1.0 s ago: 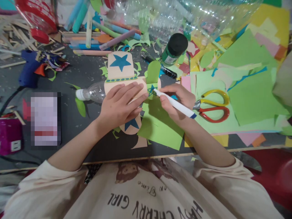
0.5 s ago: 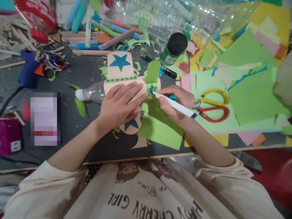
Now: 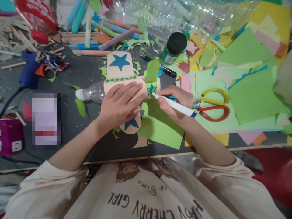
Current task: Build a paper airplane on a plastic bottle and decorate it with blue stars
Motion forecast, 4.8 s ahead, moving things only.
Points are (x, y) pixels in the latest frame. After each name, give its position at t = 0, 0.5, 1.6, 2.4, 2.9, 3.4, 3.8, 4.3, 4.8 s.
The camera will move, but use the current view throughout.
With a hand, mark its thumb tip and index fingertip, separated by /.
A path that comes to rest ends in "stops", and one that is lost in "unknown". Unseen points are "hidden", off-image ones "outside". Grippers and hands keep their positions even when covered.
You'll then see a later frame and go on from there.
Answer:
right hand: (158, 97)/(155, 99) (160, 97)/(156, 98) (160, 97)/(157, 98) (155, 100)/(152, 101) (156, 99)/(154, 101) (157, 98)/(154, 101) (163, 94)/(160, 95) stops

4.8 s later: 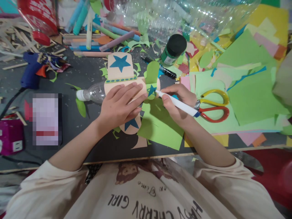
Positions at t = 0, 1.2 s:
white marker with blue end: (178, 103) (169, 105)
right hand: (162, 95)/(160, 96) (153, 100)/(151, 97)

